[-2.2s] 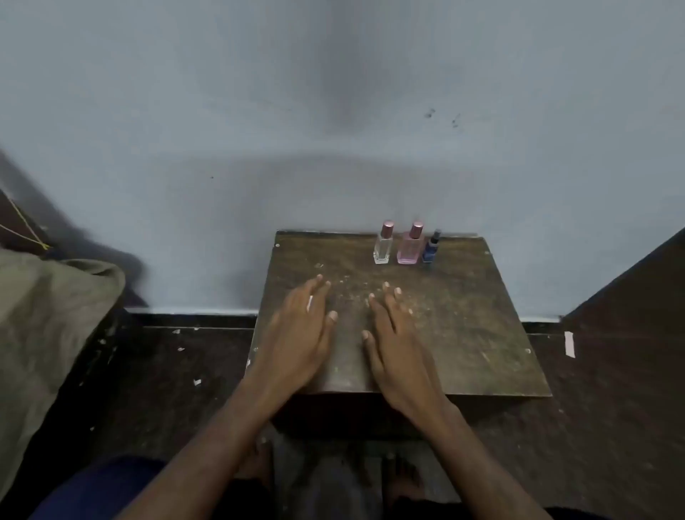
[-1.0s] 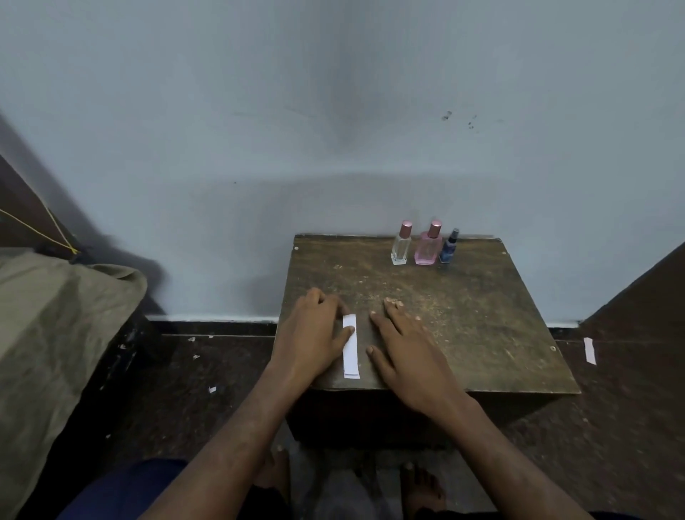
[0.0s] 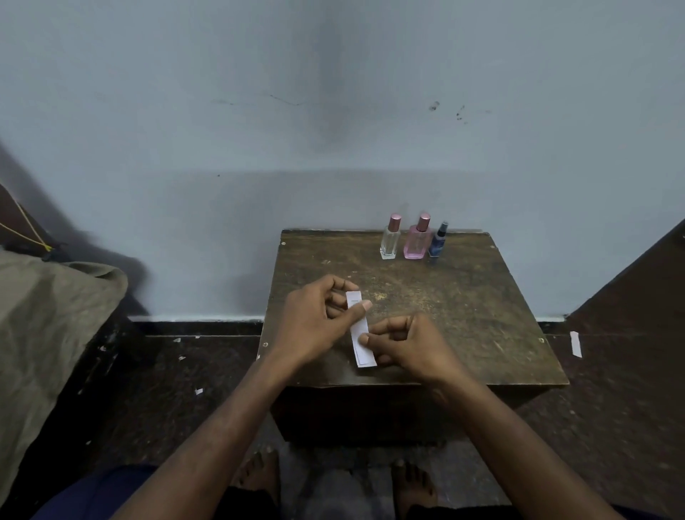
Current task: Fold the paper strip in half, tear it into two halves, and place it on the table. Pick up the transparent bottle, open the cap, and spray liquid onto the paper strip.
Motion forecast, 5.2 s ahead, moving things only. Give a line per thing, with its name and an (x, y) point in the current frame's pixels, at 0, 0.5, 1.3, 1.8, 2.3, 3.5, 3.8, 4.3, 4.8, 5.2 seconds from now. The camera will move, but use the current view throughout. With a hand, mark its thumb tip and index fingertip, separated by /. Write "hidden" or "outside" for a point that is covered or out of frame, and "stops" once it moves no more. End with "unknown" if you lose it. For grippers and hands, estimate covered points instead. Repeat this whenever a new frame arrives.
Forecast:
folded white paper strips: (360, 329) (353, 334) (361, 342) (367, 330) (337, 324) (306, 335) (305, 334) (302, 355) hidden hidden
single white paper strip: hidden (368, 349) (370, 357) (374, 343) (401, 319) (354, 315) (359, 308) (358, 306) (357, 316) (357, 316)
left hand: (367, 302)/(356, 289) (365, 309)/(357, 286) (375, 317)/(365, 293) (371, 298)/(362, 279) (335, 293)/(339, 297) (317, 294)/(315, 295) (327, 301)/(316, 284) (343, 304)/(322, 285) (357, 310)/(351, 279) (356, 307)/(352, 274)
right hand: (362, 339)/(363, 337) (368, 332)/(365, 334) (372, 321)/(370, 322) (384, 304)/(386, 300) (397, 297)/(395, 294) (355, 294)/(357, 295) (361, 287)/(363, 290) (358, 281)/(366, 285) (379, 282)/(386, 266) (387, 237)/(409, 207)

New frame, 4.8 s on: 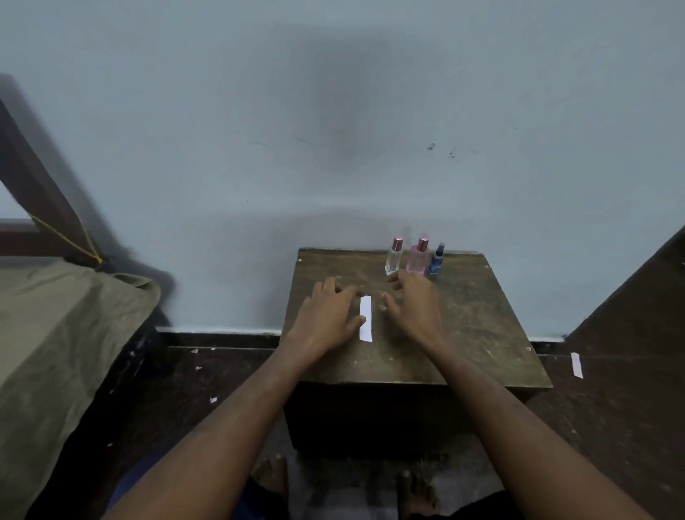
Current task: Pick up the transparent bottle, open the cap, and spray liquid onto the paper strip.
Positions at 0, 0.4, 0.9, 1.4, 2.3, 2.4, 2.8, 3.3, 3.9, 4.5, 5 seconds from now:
transparent spray bottle: (393, 261) (393, 261) (391, 264) (387, 291) (389, 297) (389, 297) (382, 294) (384, 297) (384, 298) (395, 297) (394, 302)
metallic pink bottle cap: (397, 243) (397, 243) (396, 246) (395, 270) (396, 274) (400, 268) (449, 276) (456, 297) (460, 293) (453, 296) (448, 298)
left hand: (363, 317)/(359, 291) (362, 316)/(359, 287) (360, 312)/(360, 284) (387, 304)/(376, 262) (393, 304)/(385, 263) (393, 304)/(386, 263) (387, 300)/(383, 260) (390, 302)/(384, 268) (390, 304)/(385, 271) (400, 303)/(395, 267) (396, 310)/(395, 272)
right hand: (383, 295)/(389, 280) (390, 255)/(409, 230) (387, 257)/(397, 248) (384, 284)/(395, 273) (391, 283)/(392, 271) (395, 277)/(395, 267) (442, 283)/(449, 278) (449, 306)/(457, 303) (448, 293)/(456, 289) (413, 264)/(400, 272) (399, 259)/(355, 291)

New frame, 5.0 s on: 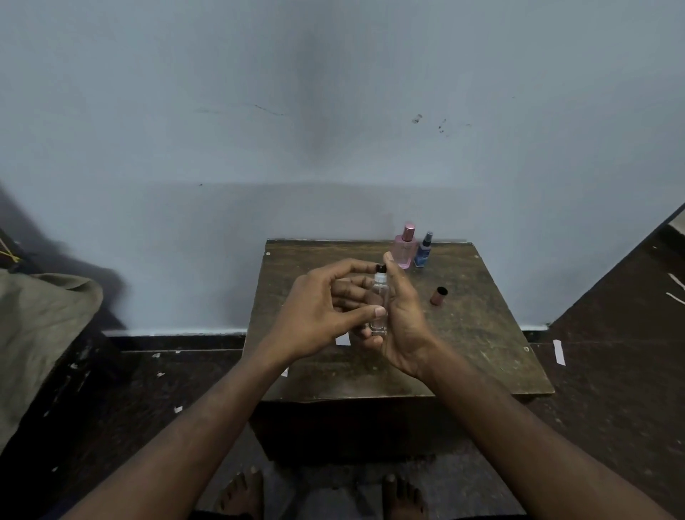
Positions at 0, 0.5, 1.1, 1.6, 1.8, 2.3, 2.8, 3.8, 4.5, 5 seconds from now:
single white paper strip: (342, 338) (342, 338) (340, 317) (347, 325) (353, 315) (268, 243) (290, 246) (198, 239) (169, 251) (173, 246)
transparent spray bottle: (379, 302) (380, 295) (388, 281) (398, 285) (396, 285) (368, 272) (346, 245) (250, 257) (246, 242) (246, 248)
left hand: (382, 314)/(379, 267) (382, 305)/(369, 254) (342, 304)/(338, 280) (342, 310)/(347, 288) (346, 300)/(352, 286) (259, 253)/(251, 251) (267, 259)/(263, 261) (176, 270)/(169, 266) (150, 279)/(146, 278) (151, 277)/(146, 275)
right hand: (384, 252)/(332, 290) (391, 247)/(342, 277) (390, 255)/(370, 266) (402, 243)/(374, 279) (405, 245)/(368, 275) (357, 221)/(326, 259) (302, 241)/(313, 251) (243, 223)/(252, 278) (243, 218)/(247, 258) (241, 215)/(249, 265)

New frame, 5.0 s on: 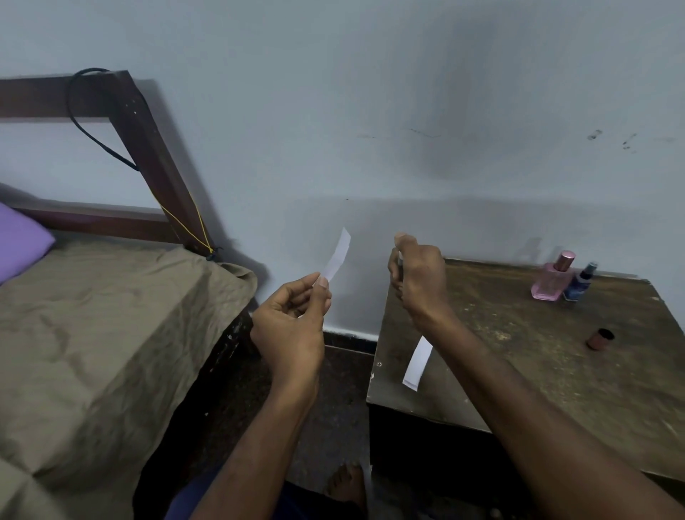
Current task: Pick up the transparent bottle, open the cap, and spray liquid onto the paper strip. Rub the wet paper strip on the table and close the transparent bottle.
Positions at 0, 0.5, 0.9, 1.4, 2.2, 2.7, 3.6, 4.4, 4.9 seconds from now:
single white paper strip: (337, 256) (331, 257) (328, 258) (314, 219) (336, 251) (348, 206) (396, 255) (416, 200) (413, 179)
transparent spray bottle: (398, 264) (408, 264) (407, 267) (428, 282) (490, 267) (504, 282) (496, 290) (523, 298) (523, 298)
left hand: (320, 281)/(315, 278) (316, 281)/(311, 277) (313, 280)/(308, 277) (297, 251)/(292, 243) (317, 259)/(310, 262) (335, 237)/(339, 243) (381, 269)/(374, 270) (410, 240)/(411, 247) (402, 227)/(413, 237)
right hand: (398, 234)/(397, 279) (408, 230)/(407, 279) (414, 237)/(415, 277) (422, 231)/(406, 265) (465, 268)/(479, 256) (497, 278)/(511, 256) (498, 289)/(501, 268) (539, 350)/(546, 349) (545, 350)/(545, 350)

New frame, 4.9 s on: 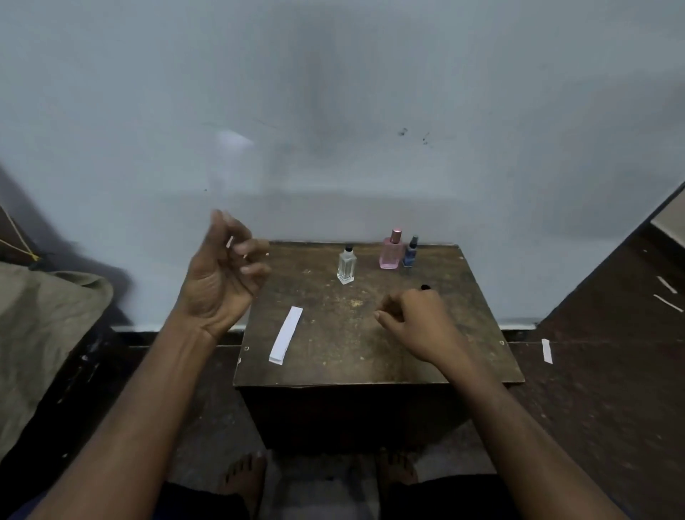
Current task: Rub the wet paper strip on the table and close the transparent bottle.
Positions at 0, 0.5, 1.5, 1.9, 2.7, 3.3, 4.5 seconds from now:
single white paper strip: (229, 166) (348, 323) (349, 306) (352, 288) (358, 283) (321, 315) (381, 330)
left hand: (225, 211)/(239, 220) (327, 330)/(313, 334) (339, 310)/(331, 312) (331, 292)/(322, 298) (341, 302)/(326, 305) (333, 307)/(326, 316) (348, 317)/(348, 320)
right hand: (377, 308)/(380, 308) (408, 297)/(415, 301) (400, 304)/(407, 307) (397, 305)/(403, 309) (393, 310)/(399, 312) (389, 316)/(395, 317) (386, 285)/(376, 302)

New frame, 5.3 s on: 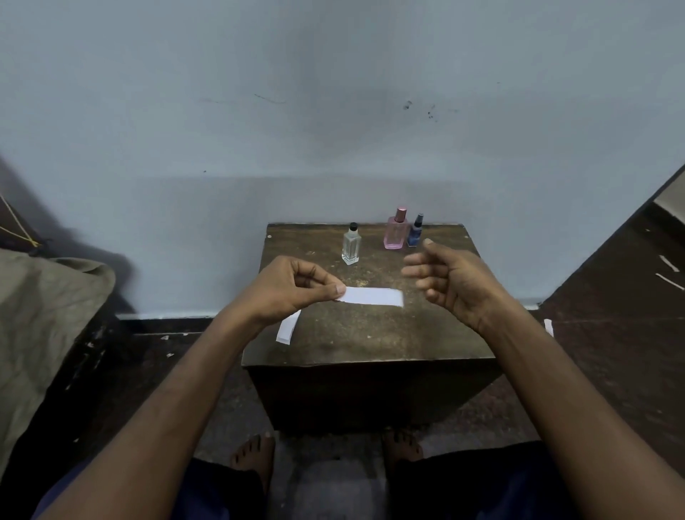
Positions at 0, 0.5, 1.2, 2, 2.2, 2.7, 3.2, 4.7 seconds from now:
single white paper strip: (370, 296) (355, 314) (373, 273) (372, 271) (395, 249) (383, 268) (395, 275) (381, 300)
left hand: (342, 291)/(339, 292) (354, 308)/(329, 300) (352, 257)/(371, 280) (348, 279)/(345, 281) (337, 282)/(334, 280) (363, 322)/(343, 281) stops
right hand: (426, 240)/(407, 263) (357, 312)/(349, 302) (383, 253)/(383, 252) (398, 263)/(400, 263) (406, 243)/(409, 243) (396, 249)/(397, 249) (399, 276)/(399, 271) (398, 276)/(398, 272)

